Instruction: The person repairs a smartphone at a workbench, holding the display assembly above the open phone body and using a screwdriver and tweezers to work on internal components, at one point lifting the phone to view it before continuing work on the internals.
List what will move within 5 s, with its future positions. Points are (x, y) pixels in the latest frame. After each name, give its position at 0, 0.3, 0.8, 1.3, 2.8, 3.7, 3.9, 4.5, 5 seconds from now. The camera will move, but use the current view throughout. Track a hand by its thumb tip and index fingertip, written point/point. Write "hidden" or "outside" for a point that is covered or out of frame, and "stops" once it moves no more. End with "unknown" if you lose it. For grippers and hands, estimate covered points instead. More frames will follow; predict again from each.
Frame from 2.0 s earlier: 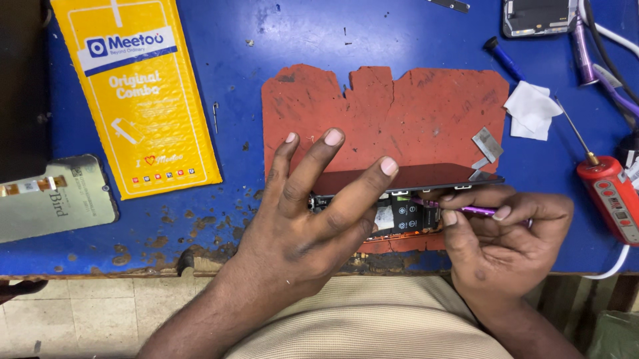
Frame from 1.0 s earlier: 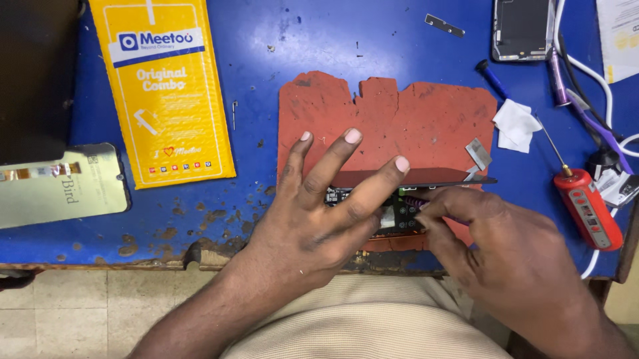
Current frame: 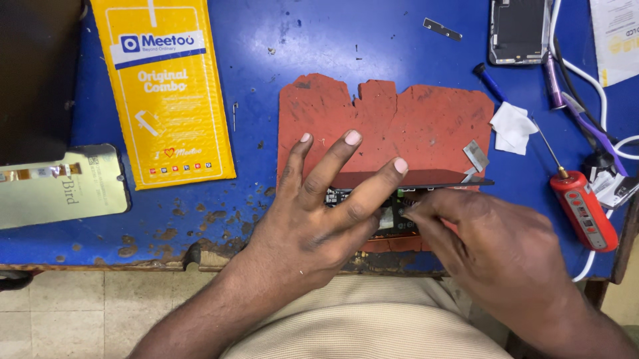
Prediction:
purple-handled precision tool: (411, 203) (414, 203) (534, 230) (483, 197) (484, 20) (564, 76) (569, 159) (453, 221) (449, 221)
black phone display assembly: (411, 179) (409, 179) (396, 178) (395, 177) (407, 184) (410, 183) (410, 181) (414, 180) (415, 180)
left hand: (371, 224)/(369, 211) (370, 225)/(368, 211) (361, 225)/(364, 212) (359, 221)/(357, 215) (326, 214)/(371, 173) (363, 244)/(376, 168) (363, 242)/(374, 164) (357, 232)/(380, 159) (354, 236)/(377, 163)
right hand: (417, 224)/(434, 204) (414, 227)/(429, 204) (463, 220)/(512, 185) (459, 191)/(461, 161) (465, 26)/outside (545, 89)/(579, 73) (571, 177)/(586, 167) (437, 223)/(484, 222) (434, 225)/(479, 222)

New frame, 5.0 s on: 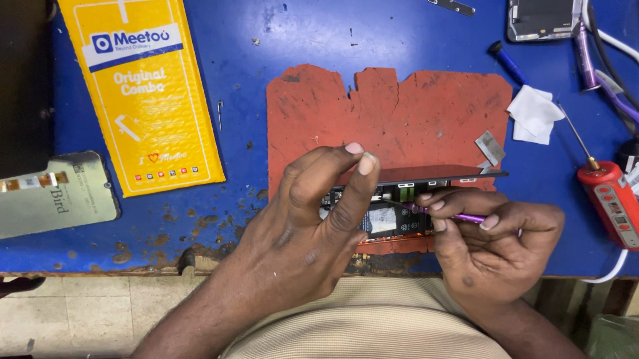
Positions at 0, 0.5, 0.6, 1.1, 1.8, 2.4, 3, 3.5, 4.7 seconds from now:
purple-handled precision tool: (460, 216) (461, 219) (461, 219) (459, 220) (425, 219) (418, 213) (411, 207) hidden (511, 167)
black phone display assembly: (419, 175) (418, 174) (419, 175) (419, 175) (421, 173) (419, 173) (420, 172) (420, 173) (396, 169)
left hand: (356, 233)/(374, 160) (358, 234)/(375, 159) (357, 232)/(376, 159) (358, 231)/(376, 160) (347, 221)/(381, 154) (350, 216)/(383, 151) (352, 219)/(384, 152) (348, 217)/(382, 153) (324, 200)/(313, 127)
right hand: (444, 220)/(494, 218) (445, 223)/(495, 222) (444, 222)/(494, 222) (442, 224)/(493, 223) (416, 230)/(437, 226) (418, 233)/(432, 219) (416, 227)/(428, 209) (409, 231)/(419, 213) (473, 166)/(468, 153)

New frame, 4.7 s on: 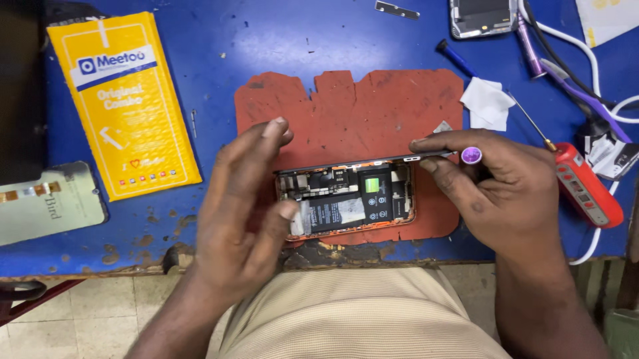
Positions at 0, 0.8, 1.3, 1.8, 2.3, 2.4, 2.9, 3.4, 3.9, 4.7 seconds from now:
purple-handled precision tool: (471, 156) (490, 243) (484, 251) (409, 264) (524, 264) (608, 204) outside outside outside (524, 229)
black phone display assembly: (361, 164) (354, 170) (372, 167) stops
small metal bracket plate: (397, 10) (397, 10) (397, 10) (397, 10) (397, 10) (397, 10) (393, 6) (391, 15) (387, 17) (411, 227)
left hand: (296, 197)/(274, 128) (265, 180)/(278, 147) (264, 189)/(290, 148) (268, 193)/(296, 151) (275, 189)/(301, 148) (274, 189)/(302, 146) (288, 195)/(315, 148) (287, 197)/(318, 148) (288, 196)/(317, 147) (297, 206)/(334, 164)
right hand: (438, 158)/(430, 145) (462, 226)/(462, 212) (453, 232)/(450, 210) (407, 253)/(386, 220) (474, 215)/(466, 203) (530, 164)/(528, 164) (415, 11)/outside (414, 14)/outside (405, 26)/outside (434, 227)/(426, 212)

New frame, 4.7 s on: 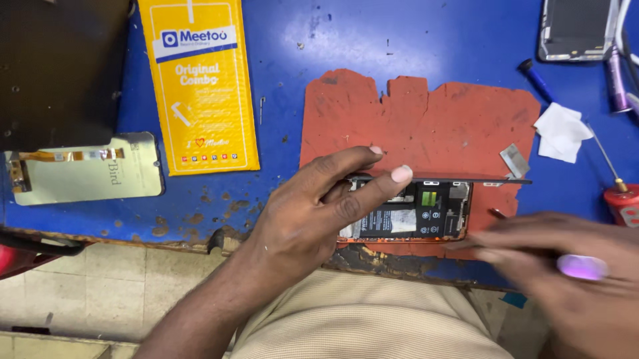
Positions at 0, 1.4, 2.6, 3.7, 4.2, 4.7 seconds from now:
purple-handled precision tool: (581, 266) (463, 263) (460, 280) (458, 267) stops
black phone display assembly: (439, 179) (437, 179) (428, 176) (422, 164) stops
small metal bracket plate: (459, 245) (408, 218) (414, 218) (415, 211) stops
left hand: (344, 205)/(400, 172) (331, 206)/(392, 165) (318, 191)/(366, 161) (308, 186)/(361, 148) (316, 182)/(357, 146) (315, 184)/(358, 148)
right hand: (478, 248)/(473, 231) (432, 235)/(430, 215) (425, 238)/(430, 225) (429, 227)/(428, 214) stops

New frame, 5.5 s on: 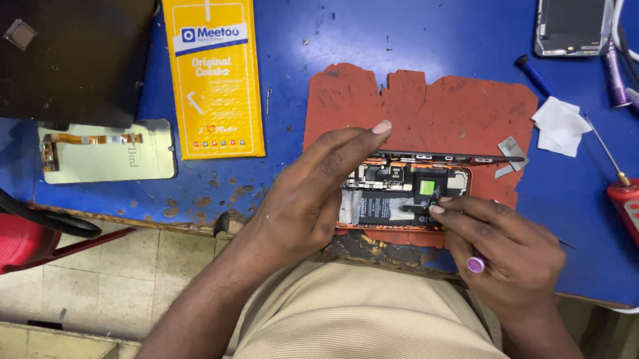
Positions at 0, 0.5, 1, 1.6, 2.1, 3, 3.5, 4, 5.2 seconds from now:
purple-handled precision tool: (476, 264) (507, 236) (517, 215) (462, 310) (454, 301) (547, 233) (421, 283) (425, 284) (536, 294)
black phone display assembly: (439, 157) (441, 156) (443, 158) (440, 166) (432, 174) (436, 164) stops
small metal bracket plate: (417, 208) (424, 205) (426, 204) (389, 253) (385, 237) (439, 206) (383, 255) hidden (448, 233)
left hand: (330, 181)/(376, 134) (334, 185)/(386, 128) (337, 187)/(391, 137) (332, 193)/(381, 150) (316, 200)/(369, 155) (328, 186)/(374, 141) (332, 196)/(383, 143) (345, 211)/(402, 148) (354, 215)/(410, 144)
right hand: (446, 219)/(440, 210) (453, 213)/(454, 195) (452, 216)/(448, 196) (418, 263)/(417, 250) (412, 265)/(408, 241) (468, 221)/(462, 201) (416, 282)/(402, 245) (429, 269)/(410, 239) (476, 235)/(474, 227)

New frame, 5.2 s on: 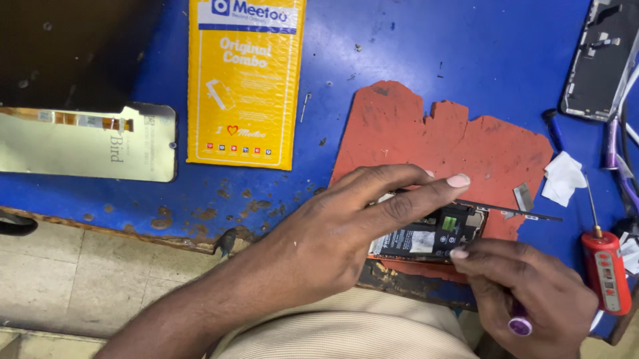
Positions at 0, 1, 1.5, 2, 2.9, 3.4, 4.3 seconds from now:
purple-handled precision tool: (519, 322) (463, 309) (465, 306) (471, 302) (466, 303) (462, 291) (430, 280)
small metal bracket plate: (441, 254) (410, 244) (408, 245) (411, 243) (409, 242) (404, 221) hidden
left hand: (368, 235)/(462, 182) (338, 217)/(424, 185) (343, 214)/(425, 188) (359, 219)/(444, 181) (349, 216)/(428, 185) (348, 216)/(434, 181) (354, 220)/(440, 183)
right hand: (466, 259)/(469, 254) (430, 270)/(432, 249) (429, 265)/(432, 251) (432, 263)/(434, 246) (433, 262)/(433, 248) (433, 244)/(433, 232) (405, 239)/(402, 219)

